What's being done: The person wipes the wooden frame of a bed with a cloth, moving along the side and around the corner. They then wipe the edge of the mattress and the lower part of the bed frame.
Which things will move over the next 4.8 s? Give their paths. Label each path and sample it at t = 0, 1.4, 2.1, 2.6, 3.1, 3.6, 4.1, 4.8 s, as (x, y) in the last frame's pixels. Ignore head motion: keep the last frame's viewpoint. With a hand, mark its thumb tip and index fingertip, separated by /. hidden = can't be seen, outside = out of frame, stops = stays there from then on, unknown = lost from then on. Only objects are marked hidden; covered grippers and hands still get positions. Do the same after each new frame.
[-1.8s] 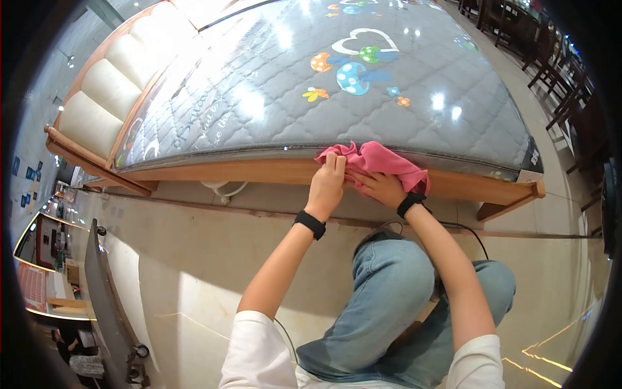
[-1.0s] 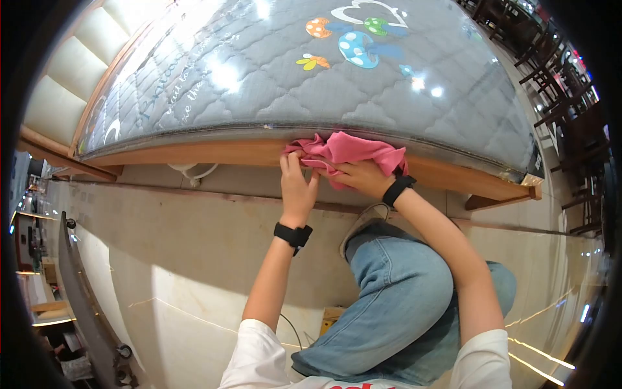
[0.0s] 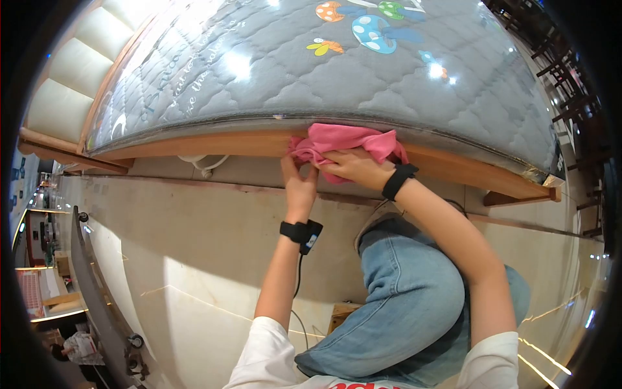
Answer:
pink cloth: (346, 144) (298, 150) (219, 149) (204, 158) (187, 157) (181, 163) (205, 163) (178, 163)
left hand: (317, 162)/(303, 152) (292, 149)/(271, 86) (226, 150)/(223, 146) (208, 159)/(213, 151) (191, 165)/(197, 152) (183, 166)/(188, 153) (210, 173)/(218, 160) (184, 172)/(188, 160)
right hand: (339, 169)/(314, 161) (292, 57)/(289, 26) (242, 155)/(217, 145) (211, 166)/(200, 156) (201, 164)/(186, 152) (193, 167)/(179, 158) (214, 171)/(207, 161) (191, 169)/(179, 163)

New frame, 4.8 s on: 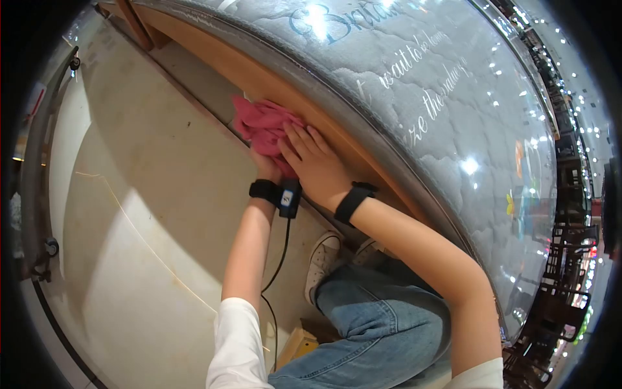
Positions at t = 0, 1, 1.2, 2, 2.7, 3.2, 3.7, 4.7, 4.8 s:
pink cloth: (266, 124) (273, 92) (298, 106) (262, 117) (245, 102) (242, 79) (211, 57) (206, 53) (201, 49)
left hand: (255, 135)/(269, 122) (254, 83)/(278, 83) (292, 95)/(311, 96) (238, 124)/(239, 95) (194, 113)/(200, 85) (200, 73)/(209, 53) (194, 60)/(193, 29) stops
right hand: (297, 164)/(284, 139) (350, 190)/(325, 152) (394, 211)/(382, 167) (306, 147)/(293, 115) (296, 147)/(292, 115) (268, 131)/(271, 106) (219, 89)/(221, 72) (210, 78)/(213, 66) (205, 74)/(208, 63)

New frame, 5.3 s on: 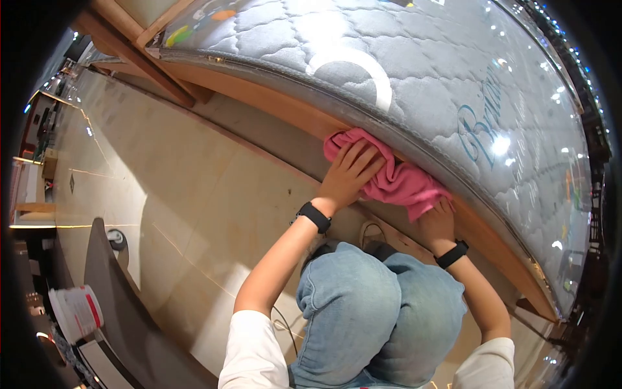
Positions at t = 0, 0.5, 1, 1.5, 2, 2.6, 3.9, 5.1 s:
pink cloth: (393, 178) (342, 158) (371, 185) (389, 175) (348, 159) (282, 118) hidden (533, 284)
left hand: (360, 184)/(381, 159) (337, 152)/(308, 131) (347, 160)/(358, 157) (372, 150)/(374, 118) (306, 142)/(317, 119) (266, 104)/(276, 101) unknown
right hand: (415, 212)/(415, 201) (361, 185)/(357, 175) (397, 211)/(393, 198) (419, 209)/(417, 188) (393, 189)/(392, 173) (309, 136)/(307, 129) unknown

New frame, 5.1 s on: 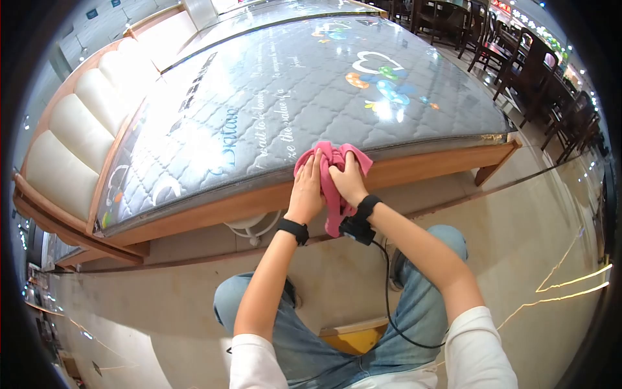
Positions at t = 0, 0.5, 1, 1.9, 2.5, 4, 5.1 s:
pink cloth: (331, 170) (346, 152) (335, 142) (337, 146) (353, 146) (345, 145) (336, 153)
left hand: (320, 189)/(321, 152) (342, 155)/(342, 126) (325, 155)/(319, 133) (335, 157)/(327, 126) (347, 161)/(346, 123) (337, 162)/(335, 127) (331, 172)/(326, 139)
right hand: (333, 166)/(341, 150) (349, 151)/(357, 138) (324, 146)/(334, 128) (335, 147)/(342, 127) (357, 164)/(356, 124) (348, 164)/(344, 128) (339, 170)/(325, 139)

